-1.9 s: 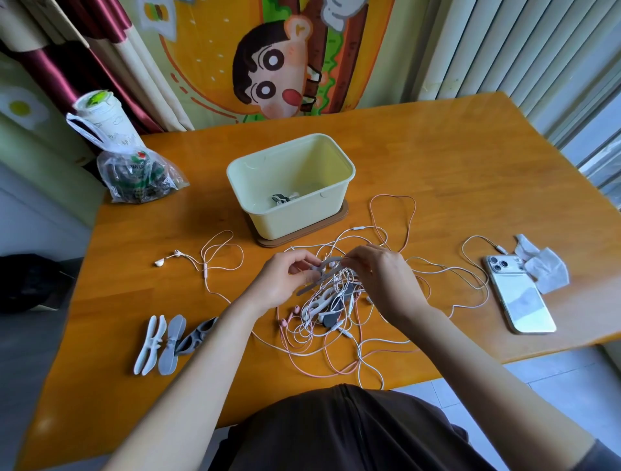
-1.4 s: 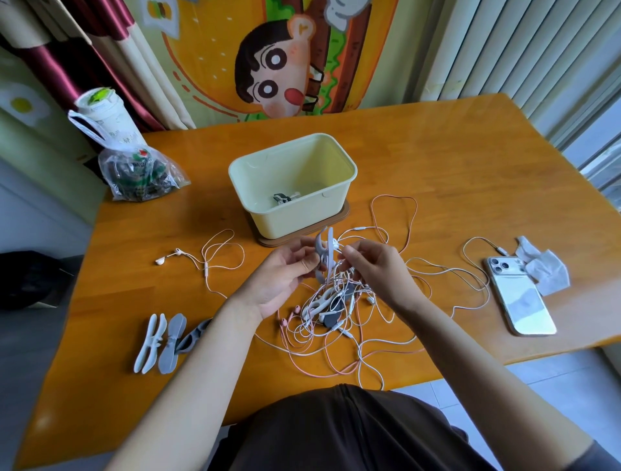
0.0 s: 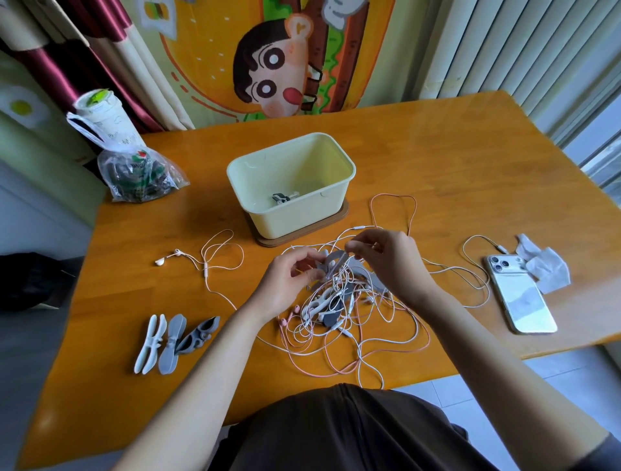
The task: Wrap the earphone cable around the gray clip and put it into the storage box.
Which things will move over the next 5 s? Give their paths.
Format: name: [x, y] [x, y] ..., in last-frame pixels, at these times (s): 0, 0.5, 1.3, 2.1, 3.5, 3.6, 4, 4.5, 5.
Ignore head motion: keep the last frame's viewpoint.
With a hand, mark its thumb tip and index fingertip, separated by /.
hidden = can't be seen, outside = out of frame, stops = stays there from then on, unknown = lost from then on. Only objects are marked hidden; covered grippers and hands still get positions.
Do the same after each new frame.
gray cable clip: [332, 265] [330, 246] [308, 237] [338, 274] [329, 273] [333, 284] [339, 282] [311, 237] [300, 243]
white earphones: [339, 262] [331, 242] [310, 246] [343, 268] [331, 275] [335, 281] [341, 279] [314, 240] [305, 248]
left hand: [322, 270]/[329, 257] [329, 254]/[335, 238] [306, 239]/[305, 232] [333, 281]/[338, 266] [318, 277]/[320, 267] [322, 285]/[328, 275] [332, 291]/[339, 279] [306, 247]/[308, 231] [299, 248]/[298, 239]
right hand: [345, 241]/[346, 246] [344, 231]/[342, 246] [326, 259]/[319, 271] [362, 243]/[357, 251] [347, 267]/[342, 270] [351, 263]/[347, 265] [353, 258]/[353, 257] [337, 280]/[332, 287] [328, 281]/[323, 288]

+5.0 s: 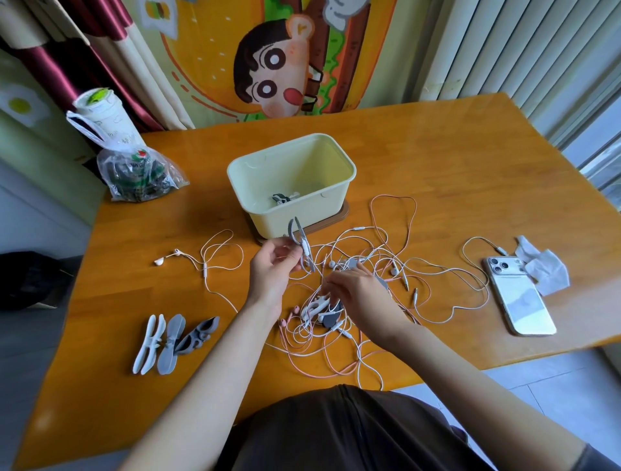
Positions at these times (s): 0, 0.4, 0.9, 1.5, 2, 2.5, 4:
gray cable clip: [301, 244] [332, 274] [338, 283] [317, 239] [302, 242] [332, 277] [307, 240]
white earphones: [306, 249] [334, 278] [340, 280] [319, 241] [307, 245] [334, 279] [311, 243]
left hand: [299, 249]/[298, 240] [325, 278]/[327, 270] [328, 292]/[336, 280] [313, 247]/[314, 230] [300, 244]/[298, 236] [321, 284]/[327, 274] [304, 243]/[303, 235]
right hand: [328, 282]/[323, 289] [346, 267]/[342, 266] [354, 268]/[352, 266] [335, 279]/[332, 281] [327, 277]/[324, 276] [358, 260]/[351, 267] [328, 272]/[318, 278]

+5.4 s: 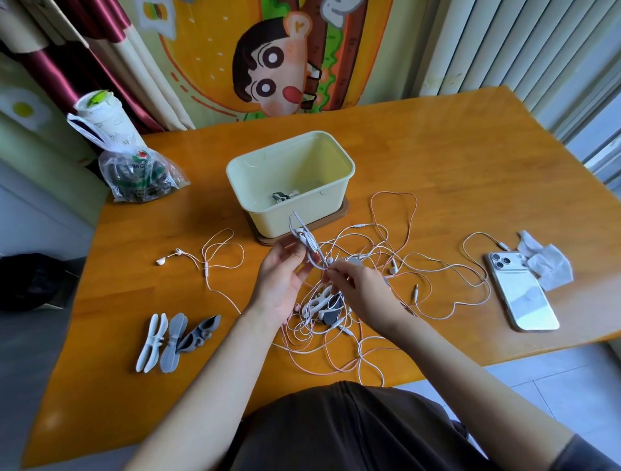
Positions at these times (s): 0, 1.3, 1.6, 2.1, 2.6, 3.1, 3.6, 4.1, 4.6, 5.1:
gray cable clip: [308, 241] [333, 279] [334, 277] [319, 247] [308, 244] [312, 253] [330, 271] [331, 268] [338, 271] [321, 241]
white earphones: [310, 241] [334, 276] [336, 274] [318, 248] [311, 244] [315, 258] [330, 269] [334, 269] [340, 269] [322, 241]
left hand: [304, 245]/[306, 233] [322, 285]/[330, 274] [324, 285]/[332, 271] [313, 255]/[316, 236] [306, 247]/[305, 242] [310, 254]/[305, 246] [320, 271]/[327, 258] [319, 270]/[326, 260] [333, 272]/[342, 261] [318, 243]/[324, 234]
right hand: [329, 270]/[323, 278] [345, 261]/[346, 261] [346, 257]/[346, 254] [334, 268]/[325, 268] [329, 279]/[319, 275] [326, 281]/[317, 277] [341, 264]/[339, 260] [352, 254]/[352, 252] [355, 242]/[356, 244] [329, 265]/[322, 279]

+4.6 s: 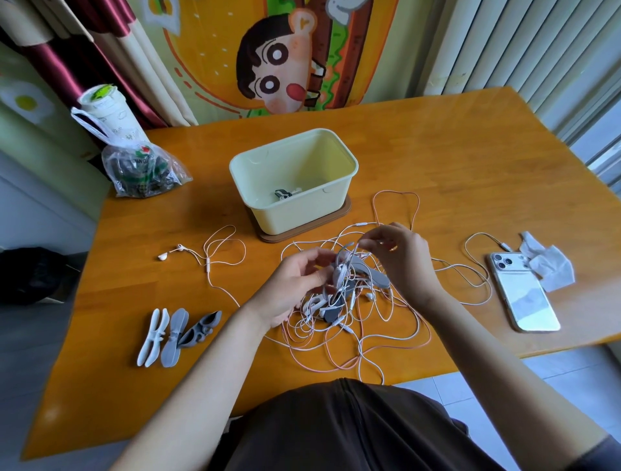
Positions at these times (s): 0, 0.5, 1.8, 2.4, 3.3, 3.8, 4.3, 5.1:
gray cable clip: [341, 268] [324, 238] [330, 261] [318, 245] [326, 246] [327, 248] [330, 246] [322, 244]
white earphones: [343, 266] [325, 238] [332, 261] [331, 242] [336, 239] [337, 242] [337, 242] [332, 237]
left hand: [335, 270]/[344, 258] [320, 240]/[327, 231] [327, 253]/[340, 246] [328, 248]/[332, 244] [329, 244]/[336, 236] [328, 246]/[335, 233] [334, 242]/[337, 236] [324, 243]/[326, 228]
right hand: [358, 240]/[359, 241] [332, 262]/[325, 277] [333, 261]/[335, 254] [336, 253]/[339, 250] [342, 240]/[347, 240] [342, 238]/[346, 244] [346, 241]/[354, 233] [338, 236]/[344, 245]

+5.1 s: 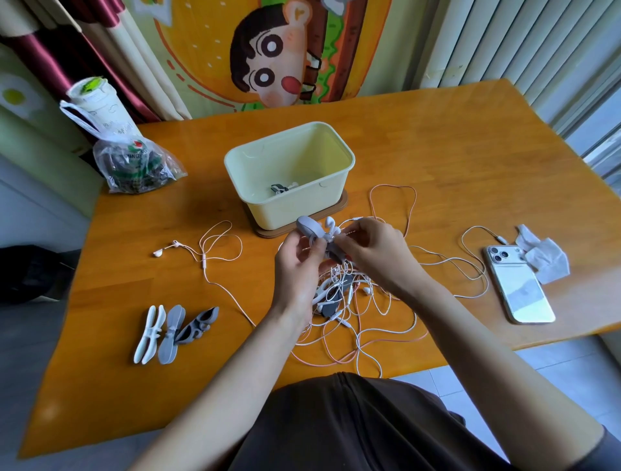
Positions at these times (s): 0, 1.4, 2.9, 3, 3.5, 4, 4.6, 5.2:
left hand: [321, 237]/[323, 223] [337, 241]/[337, 218] [320, 234]/[325, 217] [320, 234]/[324, 216] [322, 235]/[330, 221] [318, 240]/[324, 225] [330, 247]/[324, 221] [315, 244]/[314, 231]
right hand: [335, 230]/[341, 239] [335, 235]/[343, 245] [323, 229]/[330, 237] [323, 231]/[329, 238] [328, 234]/[331, 245] [333, 228]/[335, 234] [328, 241]/[333, 248] [320, 237]/[325, 234]

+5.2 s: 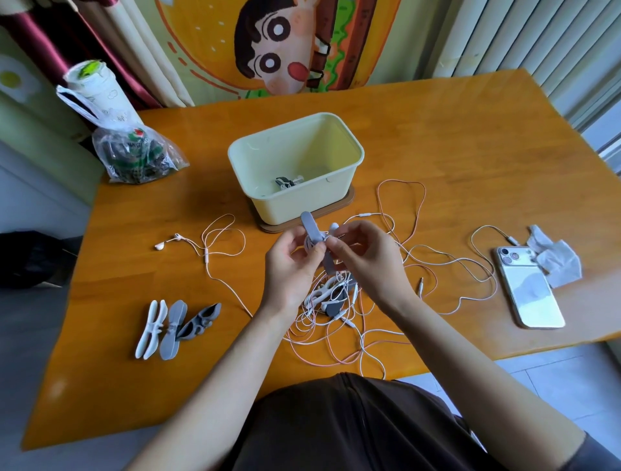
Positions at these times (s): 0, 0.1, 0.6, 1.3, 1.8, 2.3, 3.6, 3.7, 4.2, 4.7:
gray cable clip: [317, 240] [315, 238] [307, 224] [281, 163] [273, 182] [279, 185] stops
white earphones: [325, 236] [325, 233] [317, 219] [286, 159] [275, 186] [280, 182] stops
white earphones with loose cable: hidden hidden hidden hidden hidden [305, 231] [315, 219] [315, 222] [297, 268] [299, 262]
left hand: [322, 244]/[321, 231] [320, 242]/[317, 230] [311, 223]/[306, 214] [264, 200]/[259, 197] [263, 204]/[257, 199] [267, 227]/[270, 214] [298, 207]/[310, 217] [279, 203]/[295, 213] [253, 279]/[263, 280] [272, 259]/[281, 270]
right hand: [327, 238]/[332, 235] [325, 235]/[336, 231] [323, 221]/[330, 210] [289, 165]/[293, 161] [281, 186]/[284, 185] [285, 178]/[284, 175] [322, 210]/[323, 209] [334, 225]/[333, 230] [339, 279]/[337, 283] [332, 260]/[326, 239]

